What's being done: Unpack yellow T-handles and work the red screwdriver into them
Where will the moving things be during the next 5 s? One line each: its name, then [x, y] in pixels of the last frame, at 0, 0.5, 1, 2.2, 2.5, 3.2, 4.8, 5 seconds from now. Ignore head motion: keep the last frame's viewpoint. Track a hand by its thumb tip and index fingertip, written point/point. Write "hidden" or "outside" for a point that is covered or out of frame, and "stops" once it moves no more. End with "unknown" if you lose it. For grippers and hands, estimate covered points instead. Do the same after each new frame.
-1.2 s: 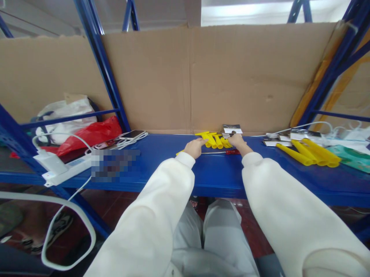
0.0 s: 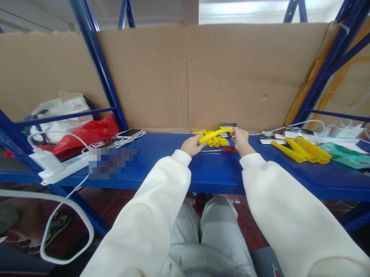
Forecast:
yellow T-handle: [212, 135] [213, 133] [196, 134] stops
left hand: [203, 144]/[203, 130] [202, 143]/[204, 134] [195, 136]/[193, 136] [202, 143]/[200, 141] [200, 142]/[202, 141] [202, 144]/[205, 139] stops
right hand: [230, 128]/[231, 129] [231, 126]/[234, 129] [227, 129]/[229, 129] [225, 132]/[227, 132] [225, 132]/[227, 132] [224, 133]/[226, 133] [223, 134]/[225, 133] [230, 131]/[230, 131]

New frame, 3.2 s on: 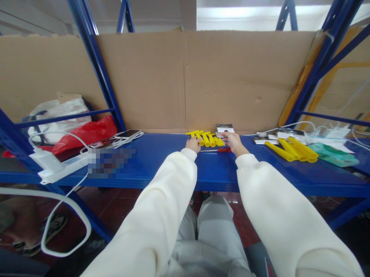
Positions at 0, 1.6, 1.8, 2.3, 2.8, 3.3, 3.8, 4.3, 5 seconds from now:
yellow T-handle: [304, 150] [304, 150] [304, 150] [304, 150] [304, 150] [306, 151] [304, 150] [300, 139] [201, 123]
black and white packaging card: hidden hidden hidden hidden hidden hidden [294, 136] [291, 123] [193, 117]
left hand: [199, 145]/[202, 140] [196, 144]/[203, 142] [196, 145]/[203, 142] [197, 144]/[203, 142] [196, 144]/[203, 142] [195, 144]/[203, 142] [197, 142]/[203, 138] [198, 139]/[203, 132] [191, 122]/[190, 122]
right hand: [221, 134]/[222, 133] [219, 134]/[221, 134] [226, 132]/[226, 132] [266, 142]/[272, 137] [278, 145]/[282, 141] [271, 144]/[281, 141] [288, 145]/[299, 142] [292, 140]/[299, 132] [207, 128]/[203, 123]

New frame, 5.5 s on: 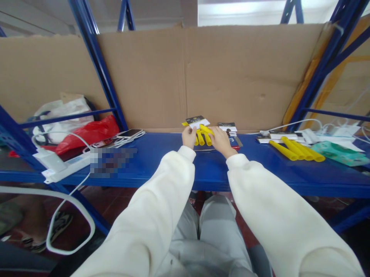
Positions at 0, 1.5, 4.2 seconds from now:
yellow T-handle: [205, 129] [194, 133] hidden
black and white packaging card: [197, 122] [203, 126] [222, 128]
right hand: [209, 133]/[206, 128] [211, 128]/[213, 132] [229, 130]/[226, 129]

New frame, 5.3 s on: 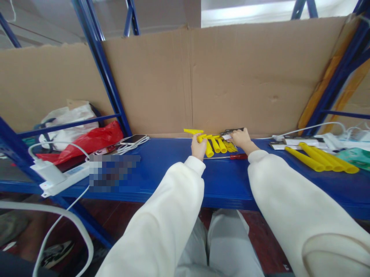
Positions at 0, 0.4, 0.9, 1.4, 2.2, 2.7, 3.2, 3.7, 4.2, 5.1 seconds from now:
yellow T-handle: hidden [204, 141] [202, 139] [190, 148] [191, 156] stops
red-handled screwdriver: [230, 158] [230, 158] [230, 158] [230, 158] [230, 158] [232, 157] [231, 153] [231, 147] stops
right hand: [228, 138]/[230, 137] [234, 134]/[232, 136] [237, 133]/[236, 126] [238, 141]/[235, 136] [233, 146]/[235, 148] [230, 157]/[232, 157] [232, 155]/[232, 154] [231, 150]/[232, 147] [232, 149]/[231, 148] [233, 147]/[233, 145]

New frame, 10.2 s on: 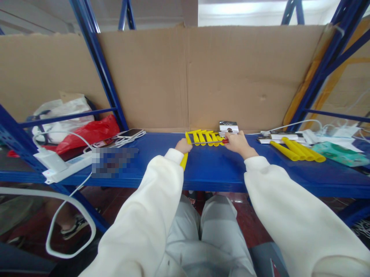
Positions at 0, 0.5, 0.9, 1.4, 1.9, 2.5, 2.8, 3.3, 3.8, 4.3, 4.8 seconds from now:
yellow T-handle: [186, 152] [187, 152] [187, 152] [187, 153] [190, 154] [195, 155] [194, 155] [194, 155] [194, 155] [195, 155] [204, 148]
red-handled screwdriver: [223, 142] [223, 144] [224, 145] [223, 146] [221, 151] stops
right hand: [225, 141]/[225, 139] [226, 146]/[226, 144] [226, 147]/[225, 145] [227, 149]/[225, 147] [213, 146]/[211, 144] [208, 144]/[208, 145] [208, 145]/[208, 147] [235, 140]/[233, 141] [237, 137]/[236, 134] [236, 133]/[232, 134] [242, 132]/[239, 133]

